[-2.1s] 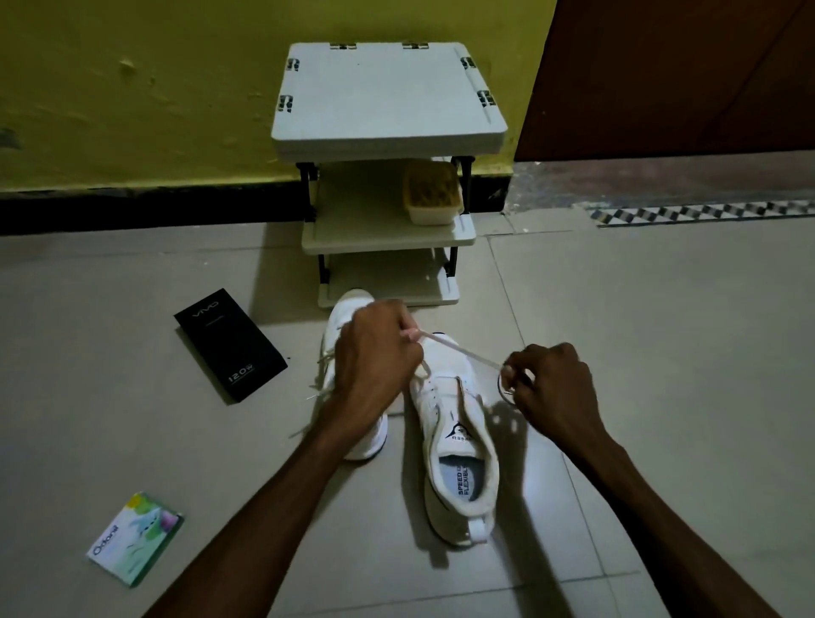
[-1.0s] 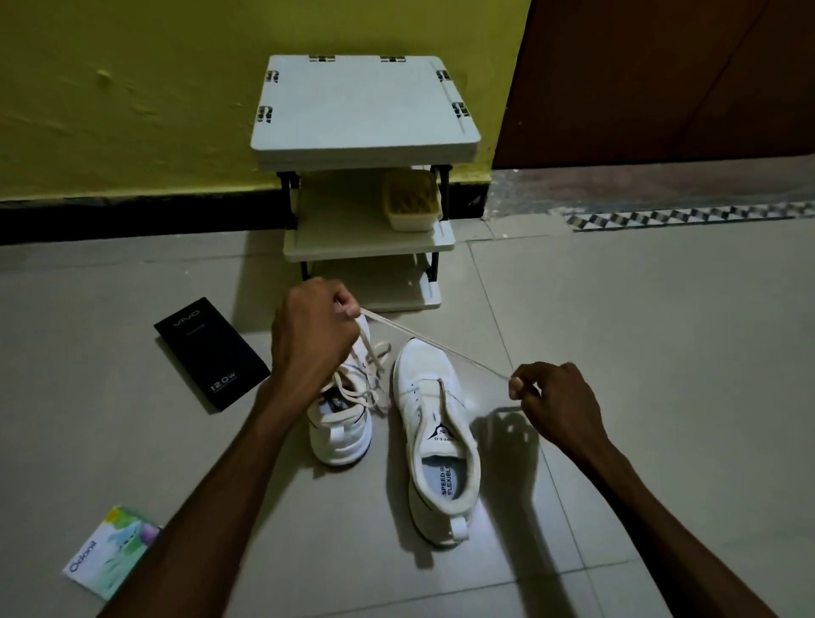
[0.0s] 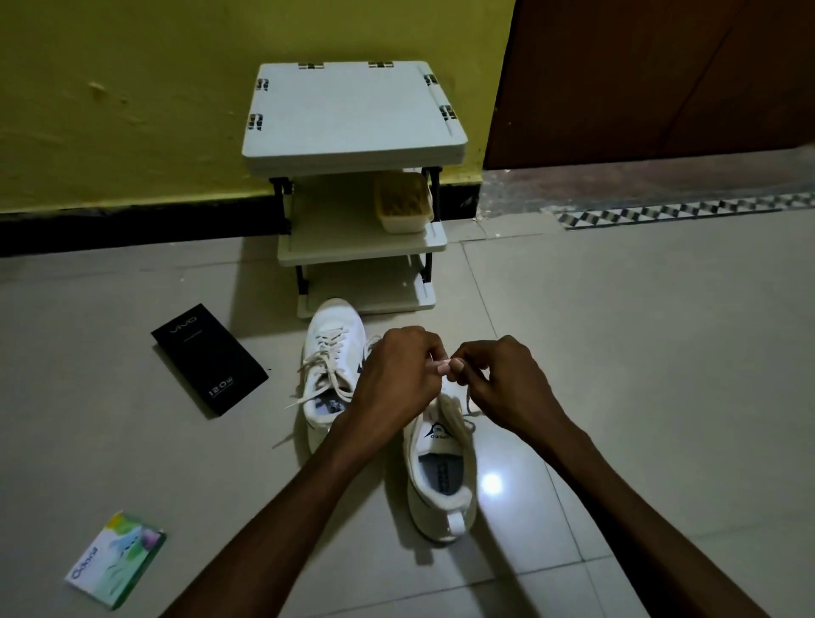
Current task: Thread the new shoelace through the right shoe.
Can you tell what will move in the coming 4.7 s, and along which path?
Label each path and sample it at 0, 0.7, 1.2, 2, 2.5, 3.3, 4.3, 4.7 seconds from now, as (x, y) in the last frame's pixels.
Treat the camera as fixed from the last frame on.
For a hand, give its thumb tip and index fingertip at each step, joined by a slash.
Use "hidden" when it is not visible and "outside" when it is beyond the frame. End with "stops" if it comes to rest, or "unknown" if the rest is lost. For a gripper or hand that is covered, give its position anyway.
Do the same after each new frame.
white shoelace: (448, 367) (423, 345) (433, 353) (397, 348) (385, 304) (584, 271) (594, 409) (408, 354)
left hand: (445, 363)/(448, 366) (390, 312)/(395, 304) (418, 349)/(426, 344) (391, 336)/(397, 344) (374, 216)/(372, 211) (554, 100)/(558, 107) (419, 338)/(428, 344) (266, 301)/(276, 301)
right hand: (453, 358)/(458, 380) (472, 386)/(474, 382) (443, 350)/(436, 355) (394, 338)/(388, 365) (386, 207)/(380, 244) (596, 76)/(580, 102) (432, 340)/(435, 367) (492, 396)/(490, 403)

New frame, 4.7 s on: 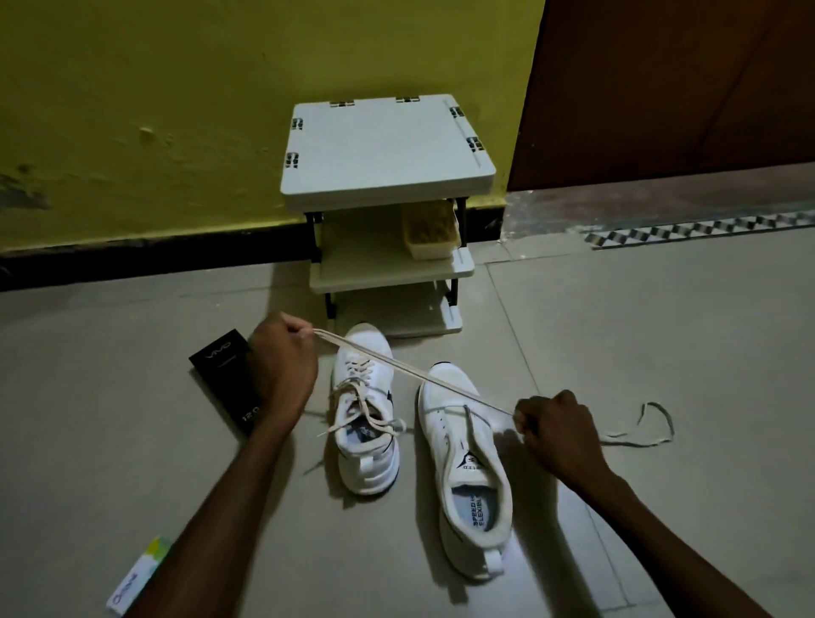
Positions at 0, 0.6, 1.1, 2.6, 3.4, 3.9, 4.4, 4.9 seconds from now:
white shoelace: (439, 382) (465, 404) (461, 404) (472, 393) (504, 375) (554, 409) (614, 442) (595, 438)
left hand: (300, 331)/(309, 330) (456, 405)/(464, 406) (441, 408)/(456, 410) (427, 381)/(438, 384) (499, 335)/(508, 331) (496, 330)/(501, 326) (480, 391)/(486, 387) (453, 413)/(435, 417)
right hand: (525, 425)/(524, 434) (476, 400)/(482, 416) (475, 403)/(476, 415) (524, 411)/(515, 421) (500, 378)/(490, 355) (569, 449)/(589, 406) (483, 413)/(490, 415) (465, 419)/(482, 426)

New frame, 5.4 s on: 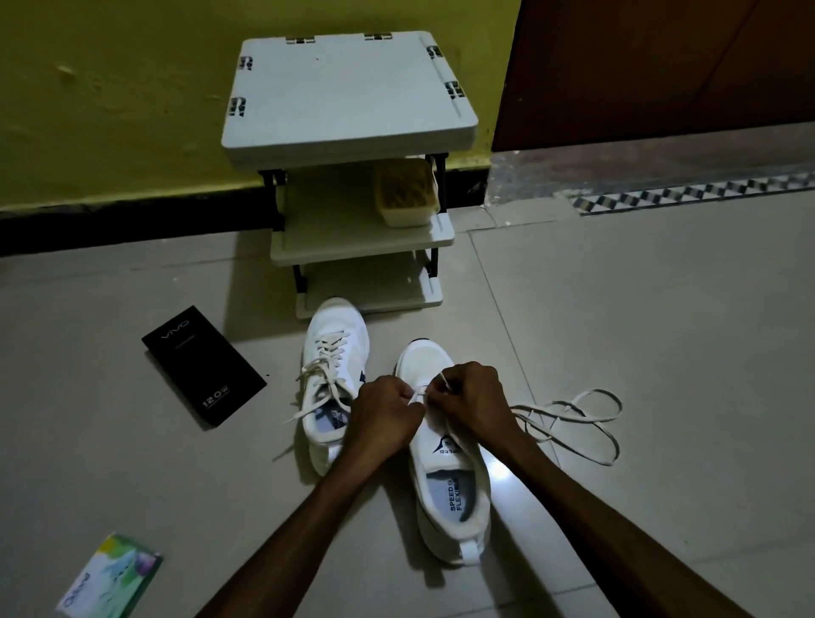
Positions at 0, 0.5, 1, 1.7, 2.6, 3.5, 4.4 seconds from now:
white shoelace: (576, 418) (575, 419) (572, 418) (569, 419) (568, 420) (413, 344) (404, 334)
left hand: (418, 399)/(416, 399) (428, 401)/(417, 396) (406, 384)/(405, 395) (407, 391)/(406, 395) (377, 290)/(384, 308) (387, 225)/(399, 225) (372, 235)/(383, 266)
right hand: (431, 392)/(432, 402) (428, 395)/(436, 406) (420, 394)/(427, 400) (422, 414)/(436, 418) (426, 420)/(445, 422) (427, 419)/(444, 421) (425, 419)/(456, 422)

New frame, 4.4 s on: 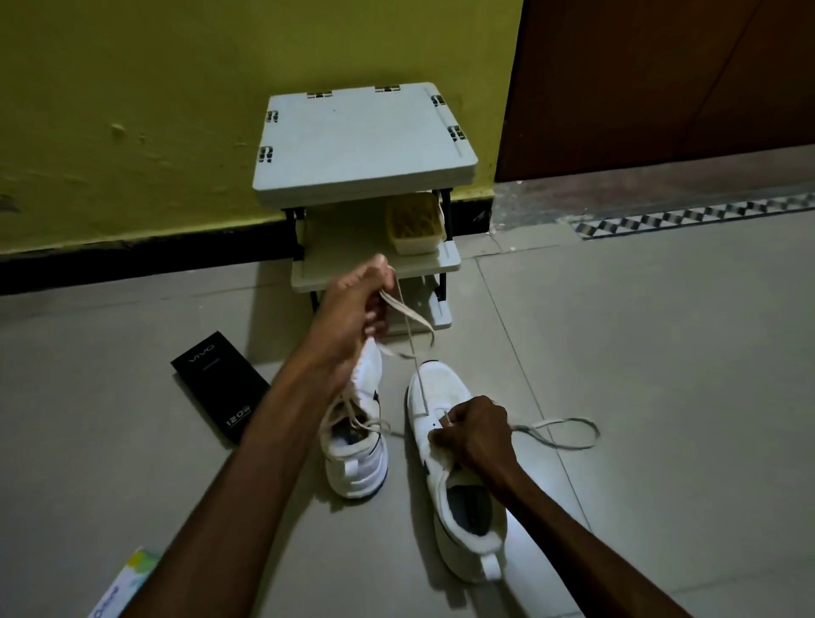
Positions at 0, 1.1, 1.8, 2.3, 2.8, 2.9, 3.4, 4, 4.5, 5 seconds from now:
white shoelace: (414, 350) (447, 378) (424, 282) (398, 363) (403, 360) (404, 359) (404, 366) stops
left hand: (384, 262)/(394, 289) (414, 317)/(415, 315) (428, 329)/(438, 321) (451, 407)/(460, 404) (452, 409)/(447, 378) (448, 406)/(447, 377) (451, 400)/(458, 375) (444, 408)/(452, 400) (451, 401)/(439, 386) (440, 406)/(437, 395)
right hand: (436, 435)/(465, 436) (477, 404)/(491, 423) (428, 291)/(403, 241) (458, 445)/(468, 421) (503, 434)/(469, 424) (503, 434)/(470, 424) (501, 429)/(469, 421) (479, 433)/(463, 416) (484, 440)/(463, 414) (487, 443)/(462, 419)

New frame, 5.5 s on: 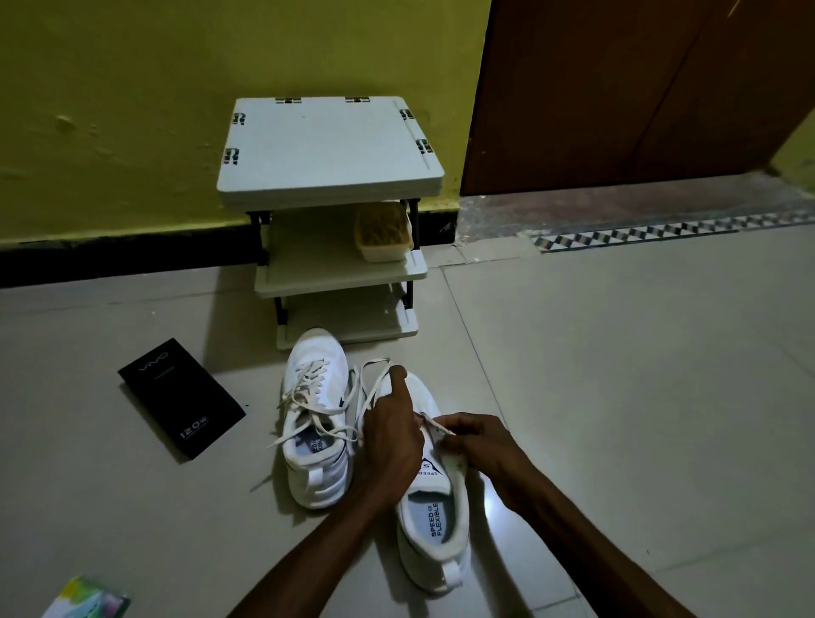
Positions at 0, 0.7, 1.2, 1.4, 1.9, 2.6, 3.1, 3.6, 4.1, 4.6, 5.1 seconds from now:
white shoelace: (371, 376) (369, 376) (368, 376) (366, 374) (413, 423) (424, 397) (416, 365) (414, 413) (437, 367) (419, 385) (429, 406)
left hand: (410, 413)/(399, 368) (411, 425)/(405, 388) (412, 423)/(398, 385) (415, 419)/(390, 371) (419, 425)/(395, 367) (438, 359)/(432, 346) (428, 318)/(431, 288) (414, 429)/(415, 382) (416, 400)/(422, 371) (416, 339)/(422, 320) (409, 423)/(424, 389)
right hand: (442, 447)/(430, 429) (444, 434)/(427, 424) (439, 424)/(425, 429) (447, 417)/(438, 420) (437, 414)/(436, 412) (463, 373)/(454, 376) (462, 410)/(450, 406) (427, 403)/(446, 421) (452, 314)/(443, 331) (418, 418)/(457, 423) (446, 412)/(441, 423)

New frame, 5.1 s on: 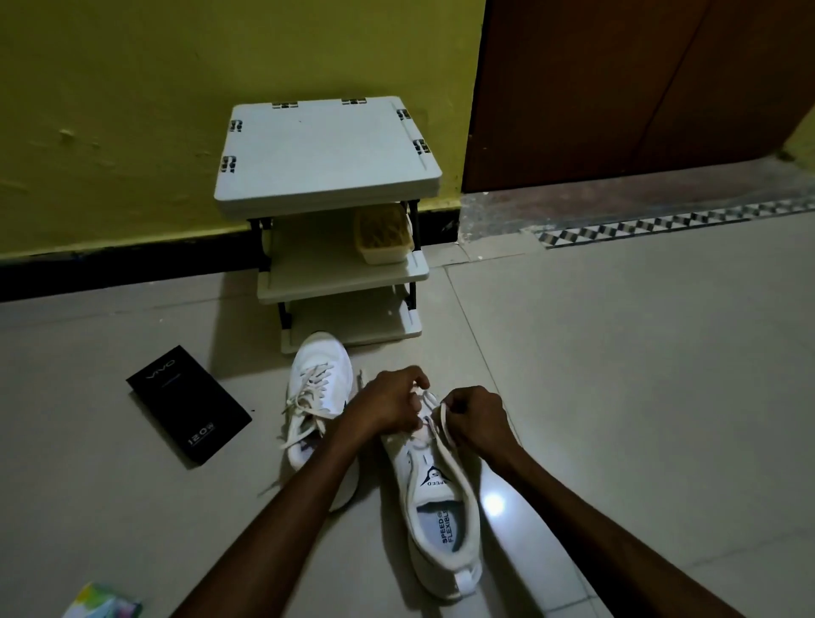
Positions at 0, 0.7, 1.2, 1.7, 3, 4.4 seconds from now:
white shoelace: (433, 408) (443, 383) (444, 348) (429, 412) (408, 395) (403, 394)
left hand: (413, 426)/(427, 391) (430, 414)/(428, 390) (427, 436)/(422, 387) (390, 420)/(393, 408) (404, 360)/(407, 352) (396, 337)/(409, 337)
right hand: (450, 414)/(445, 425) (438, 370)/(433, 378) (451, 298)/(443, 302) (433, 413)/(455, 415) (433, 384)/(427, 392) (430, 405)/(445, 420)

